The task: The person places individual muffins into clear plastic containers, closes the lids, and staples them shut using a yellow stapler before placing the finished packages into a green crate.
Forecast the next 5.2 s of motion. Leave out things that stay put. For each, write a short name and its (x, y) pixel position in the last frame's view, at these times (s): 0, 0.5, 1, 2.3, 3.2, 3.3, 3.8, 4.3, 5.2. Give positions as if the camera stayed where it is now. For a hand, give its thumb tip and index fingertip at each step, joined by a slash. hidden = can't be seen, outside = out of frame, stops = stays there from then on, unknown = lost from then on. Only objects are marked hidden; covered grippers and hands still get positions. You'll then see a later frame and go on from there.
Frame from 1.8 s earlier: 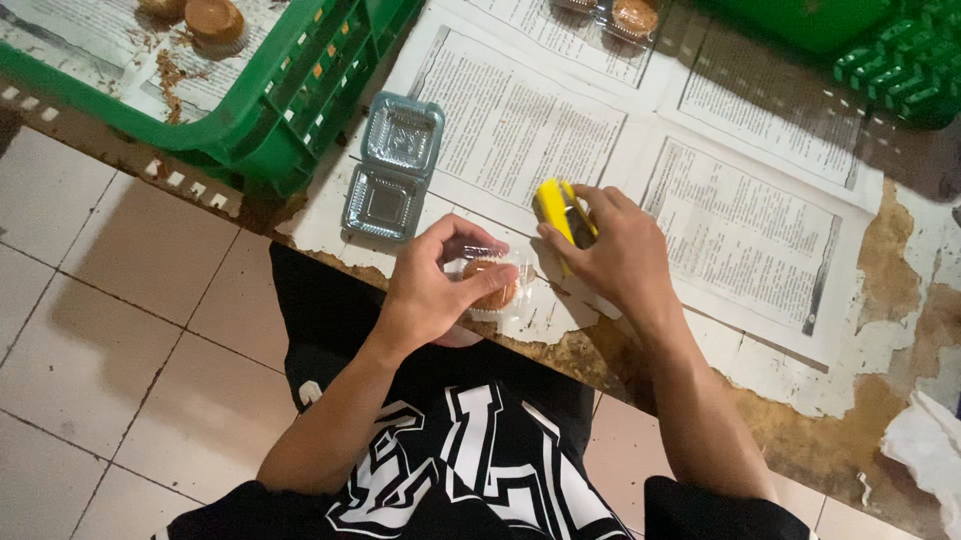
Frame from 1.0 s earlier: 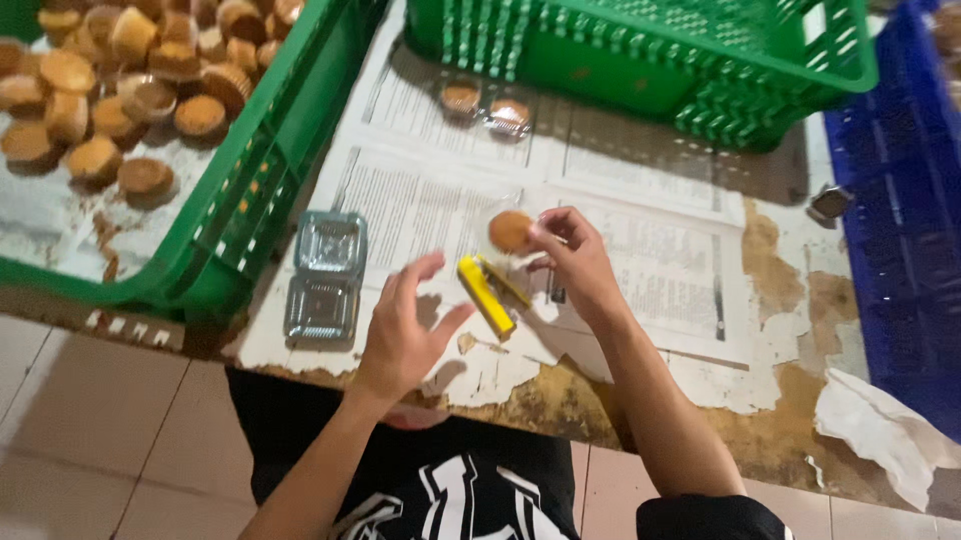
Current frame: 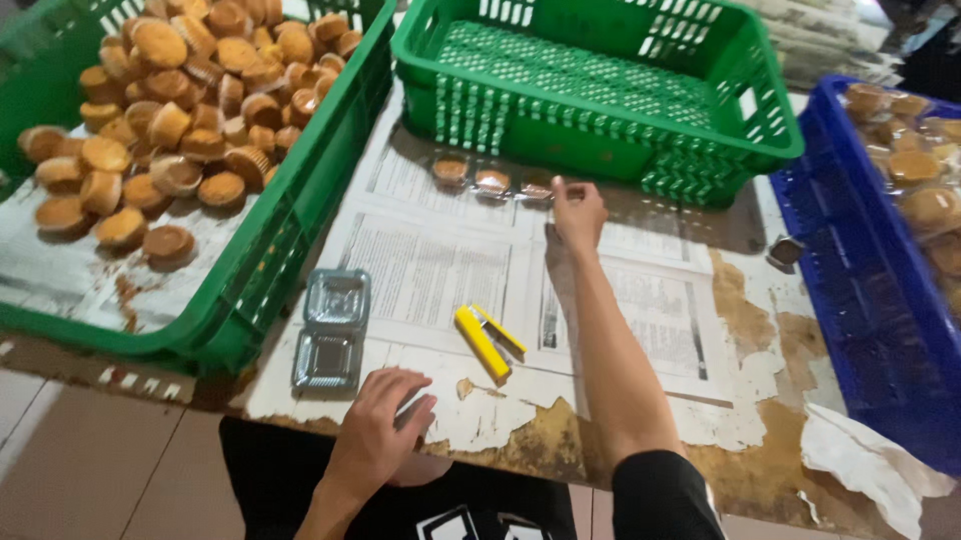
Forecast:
clear plastic clamshell container: hidden hidden (329, 330) (332, 326) (327, 319) (322, 328) (302, 394) (197, 386) (134, 338)
left hand: (432, 403)/(427, 381) (399, 395)/(395, 396) (313, 360)/(294, 352) (318, 357)/(293, 346) (293, 348)/(269, 337) (306, 344)/(279, 325) (300, 368)/(289, 382) (151, 363)/(164, 389) (97, 335)/(111, 354)
right hand: (556, 179)/(565, 194) (428, 289)/(426, 275) (358, 284)/(356, 276) (342, 278)/(349, 270) (344, 260)/(347, 257) (340, 271)/(348, 267) (345, 256)/(354, 266) (177, 121)/(185, 117) (143, 159)/(130, 107)

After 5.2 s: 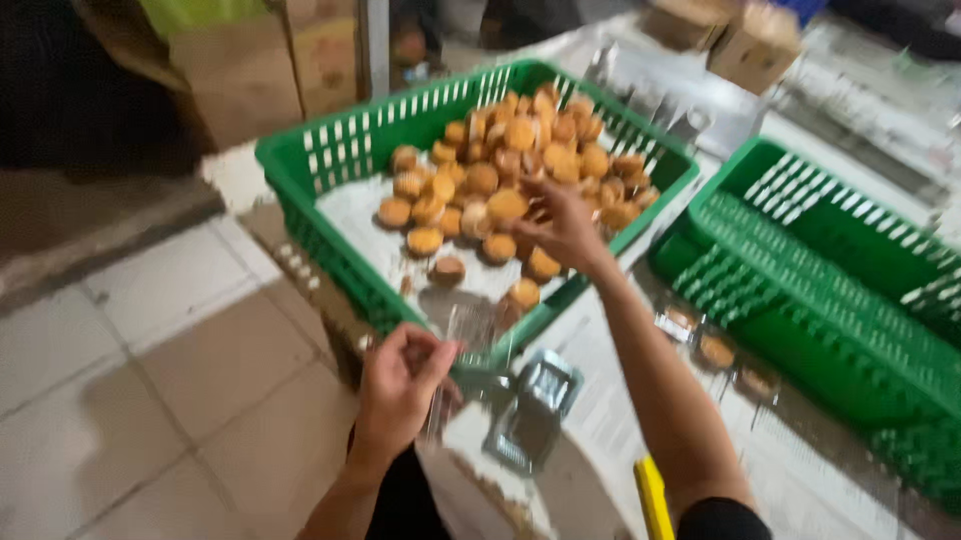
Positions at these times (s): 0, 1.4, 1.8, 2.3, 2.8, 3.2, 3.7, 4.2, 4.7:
clear plastic clamshell container: (463, 360) (579, 526) (582, 518) (575, 491) (560, 508) (556, 515) (562, 529) (563, 539) (569, 529)
golden muffin in paper cup: (508, 207) (591, 496) (590, 499) (578, 484) (563, 503) (557, 513) (563, 530) (564, 539) (570, 531)
left hand: (447, 346)/(441, 362) outside/(565, 459) (551, 531)/(558, 455) (542, 501)/(541, 447) (559, 521)/(537, 456) (557, 528)/(534, 462) (573, 539)/(560, 484) outside/(560, 504) (571, 503)/(568, 490)
right hand: (507, 225)/(515, 186) (599, 535)/(596, 461) outside/(601, 464) outside/(611, 435) (575, 536)/(589, 459) (591, 516)/(586, 504) (592, 513)/(588, 521) (589, 524)/(589, 512) (593, 514)/(591, 500)

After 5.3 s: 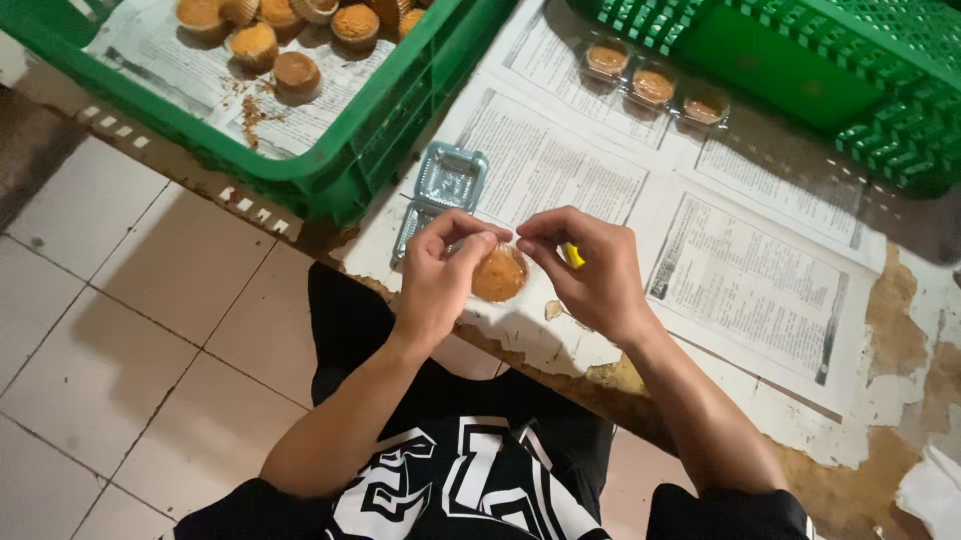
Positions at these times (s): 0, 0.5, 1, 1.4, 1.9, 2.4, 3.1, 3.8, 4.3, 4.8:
yellow stapler: (574, 255) (594, 258) (686, 236) (667, 252) (653, 255) (654, 253) (681, 225) (663, 257) stops
clear plastic clamshell container: (499, 273) (526, 267) (552, 278) (572, 285) (572, 287) (580, 288) (578, 273) (685, 205) (680, 216) (670, 223)
golden muffin in paper cup: (499, 274) (524, 267) (552, 278) (572, 285) (573, 290) (581, 291) (578, 273) (685, 205) (680, 216) (669, 226)
left hand: (496, 241)/(502, 240) (520, 233)/(527, 234) (555, 250)/(562, 245) (574, 257)/(580, 254) (577, 258)/(578, 256) (603, 277)/(595, 260) (620, 230)/(605, 216) (693, 213)/(694, 163) (688, 231)/(697, 189) (689, 224)/(689, 207)
right hand: (522, 243)/(519, 233) (572, 270)/(603, 242) (684, 257)/(653, 210) (638, 276)/(639, 221) (619, 278)/(626, 224) (619, 275)/(633, 227) (675, 217)/(677, 211) (677, 229)/(712, 200) (688, 223)/(703, 210) (680, 227)/(704, 212)

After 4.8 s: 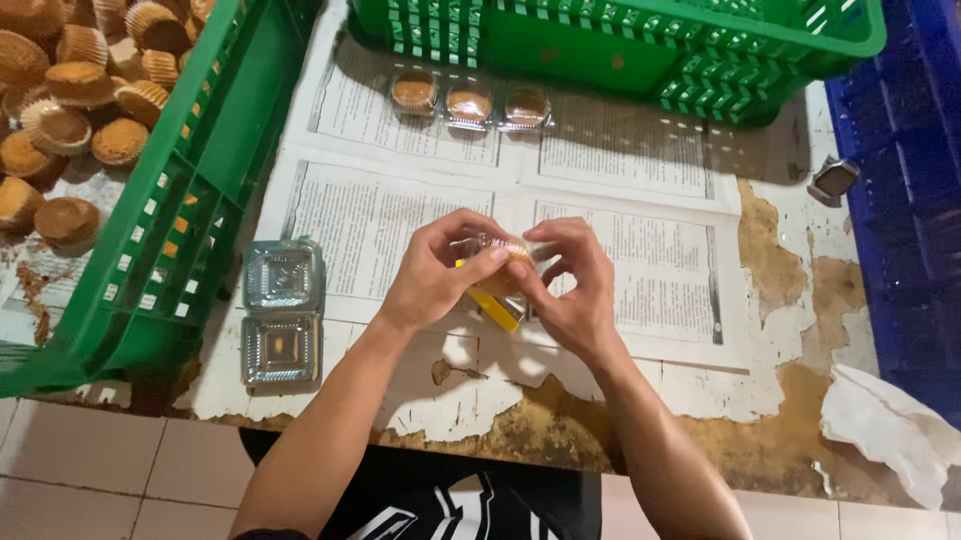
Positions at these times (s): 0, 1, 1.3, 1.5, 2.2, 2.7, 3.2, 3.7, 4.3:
yellow stapler: (495, 305) (495, 305) (495, 305) (495, 305) (508, 301) (541, 251) (569, 241) (558, 251) (553, 245)
clear plastic clamshell container: (500, 264) (490, 271) (487, 273) (487, 273) (468, 271) (467, 262) (490, 281) stops
golden muffin in paper cup: (500, 267) (490, 271) (487, 273) (487, 273) (466, 271) (465, 262) (490, 281) stops
left hand: (514, 263)/(512, 241) (489, 241)/(488, 240) (483, 238)/(481, 236) (481, 238)/(479, 236) (471, 228)/(467, 224) (469, 225)/(465, 223) (495, 254)/(497, 251) stops
right hand: (512, 264)/(530, 240) (527, 243)/(523, 251) (518, 243)/(516, 251) (518, 245)/(517, 246) (481, 309)/(511, 263) (536, 294)/(545, 258) (540, 279)/(547, 215) (531, 290)/(534, 230) (520, 279)/(528, 236)

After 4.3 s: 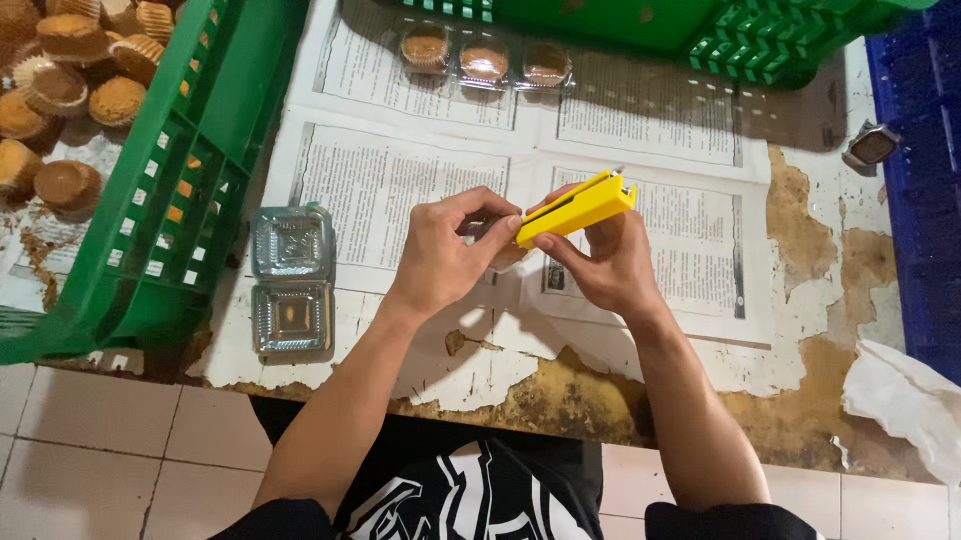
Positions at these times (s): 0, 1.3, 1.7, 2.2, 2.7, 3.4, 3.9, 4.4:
yellow stapler: (575, 208) (512, 295) (512, 295) (512, 295) (512, 295) (498, 294) (491, 294) (474, 305)
clear plastic clamshell container: (505, 249) (511, 256) (527, 201) (528, 220) (604, 83) (593, 84) stops
golden muffin in paper cup: (505, 252) (511, 256) (527, 201) (528, 220) (604, 83) (593, 84) stops
left hand: (520, 219)/(522, 218) (510, 231)/(508, 220) (485, 195)/(488, 199) (495, 192)/(489, 216) (511, 213)/(499, 214) (501, 220)/(492, 219) (463, 224)/(456, 214) outside
right hand: (538, 245)/(548, 200) (518, 259)/(524, 220) (520, 244)/(544, 175) (535, 230)/(544, 186) (608, 73)/(629, 84) (502, 314)/(504, 252) (488, 302)/(490, 266) (481, 301)/(488, 253)

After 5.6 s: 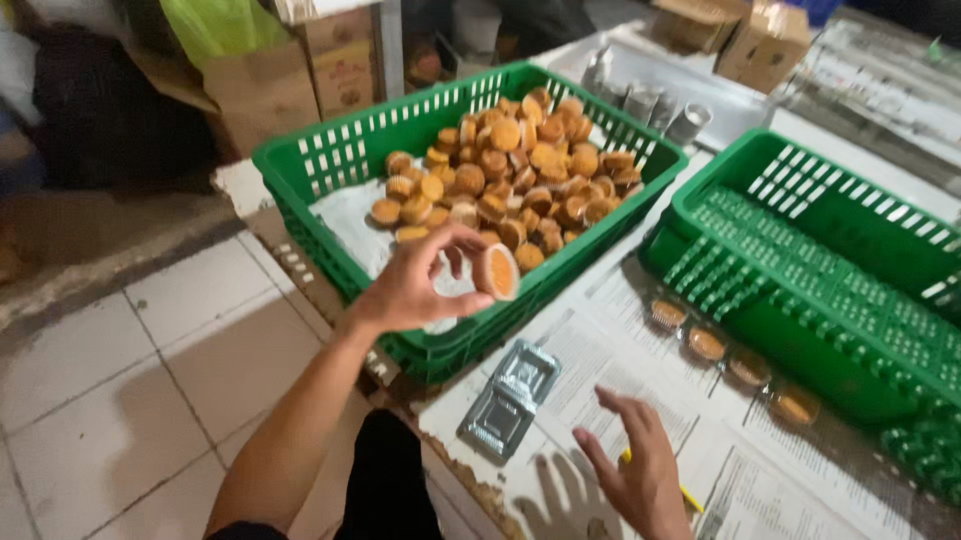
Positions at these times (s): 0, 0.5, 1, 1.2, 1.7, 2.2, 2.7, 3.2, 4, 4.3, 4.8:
brown muffin in paper cup: (497, 272) (589, 408) (602, 421) (600, 417) (600, 417) (600, 417) (600, 417) (600, 428) (550, 453) (535, 439) (546, 465)
clear plastic clamshell container: hidden hidden (523, 394) (523, 394) (523, 401) (531, 400) (529, 462) (530, 498) (537, 496) (528, 473) (543, 466)
left hand: (486, 303)/(487, 253) (557, 426)/(561, 380) (511, 380)/(501, 369) (510, 376)/(503, 370) (511, 374)/(501, 377) (527, 367)/(511, 371) (529, 429)/(521, 435) (527, 458)/(521, 446) (519, 455)/(529, 424) (501, 441)/(510, 412) (524, 468)/(530, 425)
right hand: (578, 431)/(598, 388) (573, 437)/(589, 374) (586, 437)/(603, 382) (576, 401)/(588, 370) (554, 401)/(563, 373) (567, 379)/(575, 386) (619, 400)/(616, 394) (595, 461)/(606, 391) outside/(585, 451) (556, 523)/(576, 508) (560, 481)/(577, 468)

